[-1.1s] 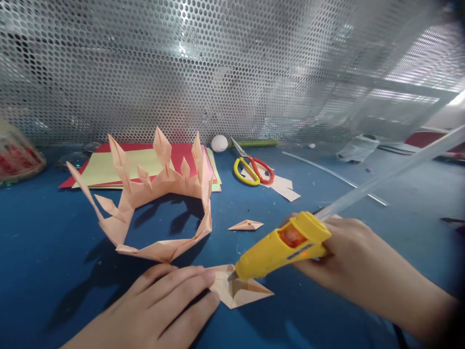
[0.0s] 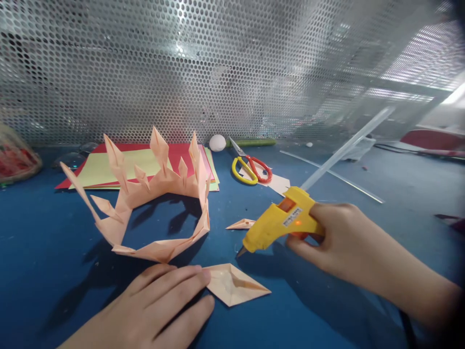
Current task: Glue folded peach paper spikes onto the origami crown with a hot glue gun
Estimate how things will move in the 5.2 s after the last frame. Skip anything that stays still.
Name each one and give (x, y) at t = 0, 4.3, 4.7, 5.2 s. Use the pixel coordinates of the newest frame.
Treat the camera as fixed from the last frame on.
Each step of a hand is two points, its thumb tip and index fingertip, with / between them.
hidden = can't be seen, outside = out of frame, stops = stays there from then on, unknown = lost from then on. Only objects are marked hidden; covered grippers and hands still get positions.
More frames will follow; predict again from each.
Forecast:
yellow hot glue gun: (285, 219) (273, 194) stops
large folded peach paper spike: (232, 285) (213, 296) (206, 296) (208, 295)
right hand: (295, 232)/(316, 246) (229, 294)/(218, 309) (227, 296)/(200, 302) (221, 297)/(204, 306)

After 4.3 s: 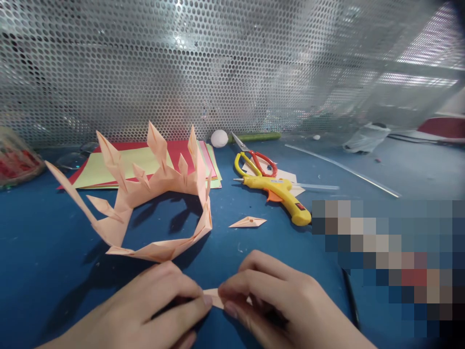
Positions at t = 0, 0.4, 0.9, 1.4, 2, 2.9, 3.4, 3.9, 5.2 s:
yellow hot glue gun: (278, 190) (278, 190) (278, 190) (278, 190) (278, 190) (278, 186) (321, 159) (308, 229) (275, 288)
large folded peach paper spike: (215, 298) (208, 298) (210, 297) (211, 299) (230, 302) (214, 297) (213, 299) (211, 300) (210, 305)
right hand: (233, 295)/(221, 311) (230, 298)/(201, 304) (224, 299)/(206, 309) (225, 292)/(210, 307) (248, 259)/(234, 270) (290, 198)/(289, 203) (316, 189)/(320, 184) (279, 243)/(292, 246) (260, 266)/(270, 281)

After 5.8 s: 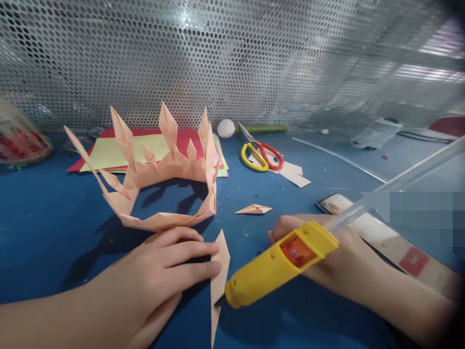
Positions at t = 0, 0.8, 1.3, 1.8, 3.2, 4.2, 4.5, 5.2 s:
yellow hot glue gun: (283, 262) (286, 271) (284, 263) (283, 278) (281, 261) (285, 260) (286, 264) (281, 258)
right hand: (273, 245)/(279, 252) (271, 243)/(284, 256) (269, 243)/(290, 261) (265, 248)/(289, 267) (269, 243)/(287, 261) (282, 247)/(275, 247) (275, 245)/(281, 256) (273, 244)/(280, 256)

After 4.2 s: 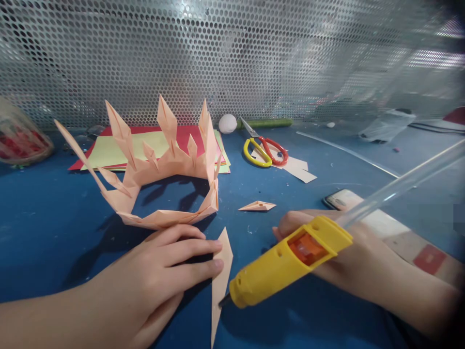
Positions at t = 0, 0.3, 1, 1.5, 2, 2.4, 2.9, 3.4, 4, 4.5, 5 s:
yellow hot glue gun: (292, 260) (292, 265) (286, 258) (288, 282) (289, 289) (288, 268) (285, 250) (290, 263) (288, 273) (288, 261) (292, 259)
right hand: (288, 245)/(280, 245) (280, 243)/(287, 255) (278, 242)/(285, 255) (273, 250)/(292, 270) (273, 250)/(297, 275) (276, 242)/(287, 257) (278, 240)/(281, 248) (276, 240)/(278, 249) (273, 246)/(290, 263) (278, 246)/(281, 253) (284, 249)/(274, 245)

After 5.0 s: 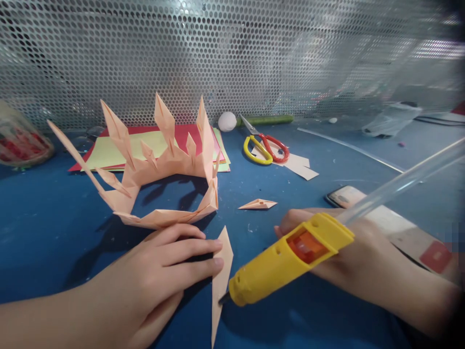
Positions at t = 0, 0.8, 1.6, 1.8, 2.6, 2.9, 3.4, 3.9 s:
yellow hot glue gun: (292, 258) (293, 250) (304, 156) (296, 163) (296, 173) stops
large folded peach paper spike: (222, 273) (221, 274) (218, 273) (217, 270) (113, 265) hidden (161, 248) hidden
left hand: (179, 272)/(229, 270) (176, 272)/(228, 269) (190, 302)/(222, 290) (190, 308)/(208, 305) unknown
right hand: (284, 247)/(274, 244) (278, 239)/(281, 241) (301, 166)/(325, 165) (293, 176)/(298, 173) (250, 225)/(225, 235) unknown

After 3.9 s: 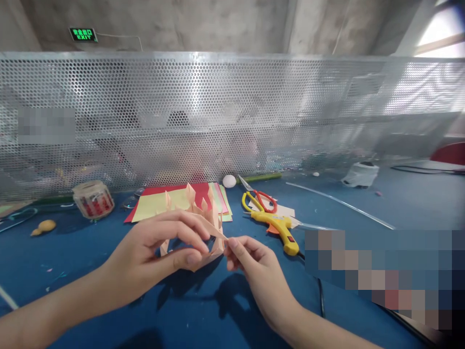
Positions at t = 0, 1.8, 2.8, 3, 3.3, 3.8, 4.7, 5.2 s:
large folded peach paper spike: (209, 227) (209, 220) (213, 220) (207, 215) (201, 209) (203, 231) (210, 245) (209, 244)
peach origami crown: (188, 228) (188, 228) (188, 228) (188, 228) (188, 228) (197, 241) (201, 238) (201, 238)
left hand: (203, 251)/(207, 255) outside/(227, 292) (186, 232)/(214, 220) (178, 223)/(208, 216) (177, 208)/(203, 206) (181, 258)/(198, 236) (184, 272)/(202, 256) (179, 267)/(198, 254)
right hand: (227, 236)/(224, 255) (236, 232)/(233, 250) (235, 233)/(231, 252) (233, 231)/(223, 238) (205, 279)/(199, 248) (213, 265)/(209, 268) (212, 263)/(215, 271) (213, 263)/(216, 272)

